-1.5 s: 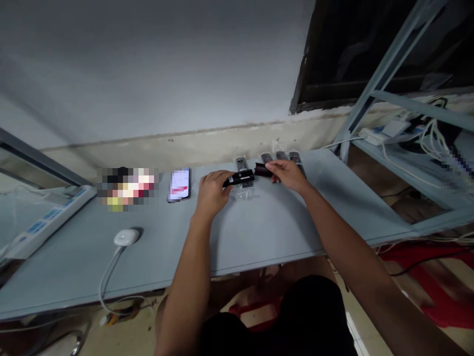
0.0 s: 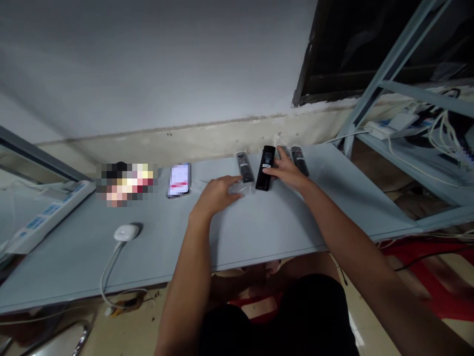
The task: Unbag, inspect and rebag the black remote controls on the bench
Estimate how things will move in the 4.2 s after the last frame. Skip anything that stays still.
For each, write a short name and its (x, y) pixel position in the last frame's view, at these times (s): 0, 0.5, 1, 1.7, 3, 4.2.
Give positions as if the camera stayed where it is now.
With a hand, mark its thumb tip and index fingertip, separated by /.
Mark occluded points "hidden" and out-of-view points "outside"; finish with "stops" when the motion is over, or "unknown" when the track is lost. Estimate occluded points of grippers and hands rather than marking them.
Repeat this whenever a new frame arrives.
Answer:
black remote control: (265, 168) (260, 167) (260, 167) (256, 179) (246, 225) (260, 214)
clear plastic sleeve: (238, 191) (222, 208) (233, 216) (239, 228) (247, 220) (259, 211)
black battery cover: (263, 182) (251, 177) (254, 180) (252, 194) hidden hidden
left hand: (240, 196)/(245, 179) (249, 190)/(245, 176) (249, 181)/(248, 176) (249, 183)/(247, 189) (248, 179)/(249, 183) (243, 172)/(241, 178)
right hand: (263, 170)/(273, 144) (254, 172)/(275, 145) (255, 175)/(269, 145) (256, 184)/(260, 150) (250, 187)/(258, 194) (250, 184)/(254, 187)

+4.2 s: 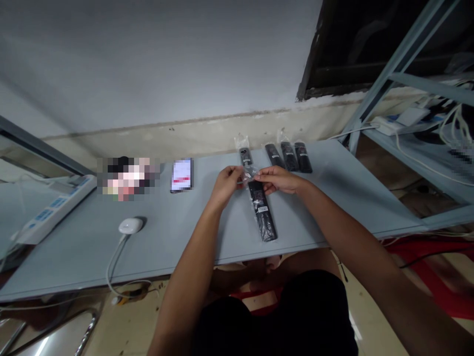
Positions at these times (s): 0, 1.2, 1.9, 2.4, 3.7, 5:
black remote control: (261, 210) (264, 199) (265, 163) (264, 156) (272, 153) (272, 153)
black remote control: (247, 159) (247, 159) (245, 162) (242, 164) (237, 162) (256, 183)
clear plastic sleeve: (260, 206) (263, 196) (264, 161) (264, 153) (271, 150) (271, 150)
clear plastic sleeve: (246, 156) (246, 156) (245, 158) (243, 160) (238, 162) (235, 186)
left hand: (245, 167)/(243, 173) (252, 176)/(251, 172) (248, 182)/(247, 173) (241, 179)/(239, 173) (210, 151)/(214, 144) (251, 190)/(259, 174)
right hand: (251, 179)/(255, 182) (258, 182)/(260, 173) (260, 149)/(258, 150) (256, 170)/(258, 158) (258, 167)/(255, 172) (267, 184)/(261, 179)

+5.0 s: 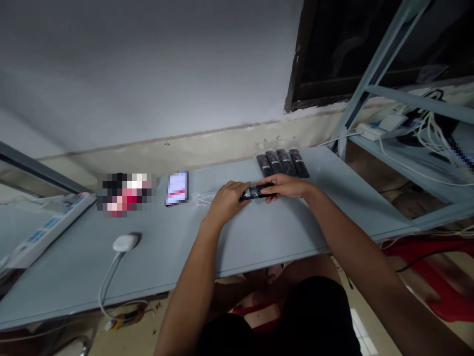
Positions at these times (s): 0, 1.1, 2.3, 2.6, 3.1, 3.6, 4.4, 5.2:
black remote control: (250, 193) (263, 181) (252, 184) (251, 184) (233, 180) (233, 181) stops
clear plastic sleeve: (230, 197) (224, 204) (237, 205) stops
black battery cover: hidden (265, 198) (266, 182) (265, 183) (267, 176) (267, 177) (263, 176) (263, 175)
left hand: (247, 200)/(253, 184) (249, 201)/(254, 189) (252, 190)/(259, 180) (249, 190)/(255, 179) (232, 186)/(235, 175) (232, 187)/(237, 176) (228, 186)/(232, 176) (228, 187)/(233, 177)
right hand: (261, 194)/(256, 188) (257, 182)/(256, 174) (257, 186)/(251, 172) (256, 185)/(253, 175) (263, 175)/(259, 167) (260, 184)/(256, 172) (265, 183)/(260, 164) (265, 182)/(260, 160)

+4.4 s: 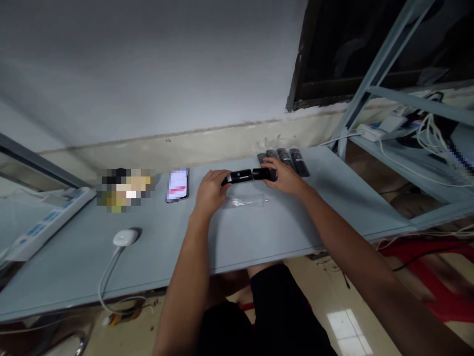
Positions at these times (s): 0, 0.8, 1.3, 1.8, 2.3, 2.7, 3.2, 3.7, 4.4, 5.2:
black remote control: (230, 178) (231, 179) (230, 178) (229, 178) (244, 182) (249, 184) (270, 163) (265, 169) (262, 167) (255, 183)
clear plastic sleeve: (236, 202) (236, 202) (236, 202) (236, 202) (236, 202) (236, 202) (236, 202) (222, 199) (246, 213) (239, 220)
black battery cover: (264, 174) (263, 173) (262, 172) (261, 171) (257, 181) (263, 184) (267, 179) (261, 181) (255, 179) hidden
left hand: (229, 183)/(233, 173) (229, 184)/(234, 174) (228, 184)/(233, 173) (228, 184)/(232, 173) (243, 188)/(249, 178) (251, 189)/(255, 180) (256, 210)/(256, 188) (252, 195)/(248, 182) (252, 175)/(251, 176) (250, 183)/(248, 189)
right hand: (265, 181)/(261, 162) (266, 180)/(260, 157) (264, 179)/(260, 157) (263, 172)/(260, 166) (259, 176)/(257, 179) (258, 180)/(261, 184) (266, 171)/(269, 161) (262, 172)/(279, 145) (258, 174)/(271, 148) (255, 182)/(259, 160)

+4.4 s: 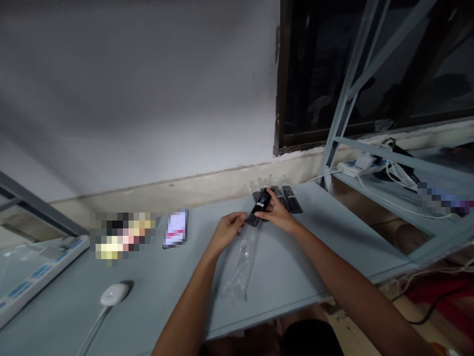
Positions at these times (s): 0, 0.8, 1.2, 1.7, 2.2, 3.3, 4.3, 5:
black remote control: (258, 207) (253, 223) (251, 239) (245, 276) (246, 267) (249, 255) (251, 240) (251, 238)
clear plastic sleeve: (241, 260) (239, 267) (244, 264) (243, 271) (244, 262) (246, 253) (250, 240) (250, 239)
left hand: (249, 216)/(249, 216) (248, 223)/(247, 229) (248, 221)/(248, 224) (249, 220)/(249, 224) (244, 216)/(243, 218) (241, 227)/(249, 224) (253, 232)/(251, 234) (254, 231)/(253, 233)
right hand: (256, 214)/(266, 188) (253, 222)/(256, 200) (253, 228)/(252, 215) (250, 229)/(258, 239) (252, 216)/(255, 213) (249, 232)/(252, 228) (252, 222)/(257, 215) (252, 219)/(254, 219)

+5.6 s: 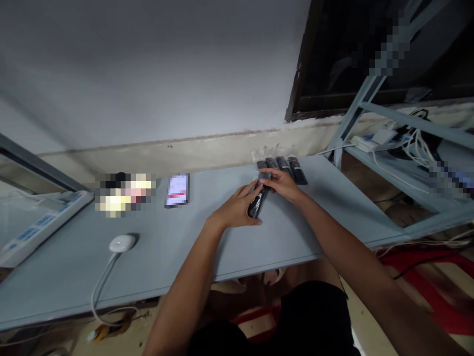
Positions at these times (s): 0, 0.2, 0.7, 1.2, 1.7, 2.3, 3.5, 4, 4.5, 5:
black remote control: (258, 197) (253, 193) (253, 195) (248, 182) (243, 178) (244, 172) stops
black remote control: (298, 170) (298, 170) (295, 168) (293, 168) (281, 169) (276, 167) (249, 178) (250, 187) (251, 192) (256, 194)
clear plastic sleeve: (258, 197) (253, 191) (253, 193) (250, 178) (242, 174) (245, 167) stops
clear plastic sleeve: (297, 168) (297, 168) (295, 166) (292, 166) (280, 167) (275, 169) (249, 178) (239, 181) (239, 192) (231, 198)
left hand: (261, 226)/(265, 184) (260, 221)/(260, 187) (262, 215)/(257, 189) (248, 197)/(248, 183) (246, 192)/(246, 181) (252, 184)/(247, 175) (222, 168)/(224, 167) (208, 165)/(205, 162) (229, 178)/(223, 166) (241, 202)/(249, 188)
right hand: (260, 181)/(259, 172) (260, 179)/(261, 166) (290, 161)/(287, 159) (291, 174)/(294, 166) (281, 173)/(284, 167) (276, 170)/(278, 167) (268, 176)/(259, 179) (266, 183)/(258, 183) (264, 195)/(256, 186) (268, 198)/(263, 189)

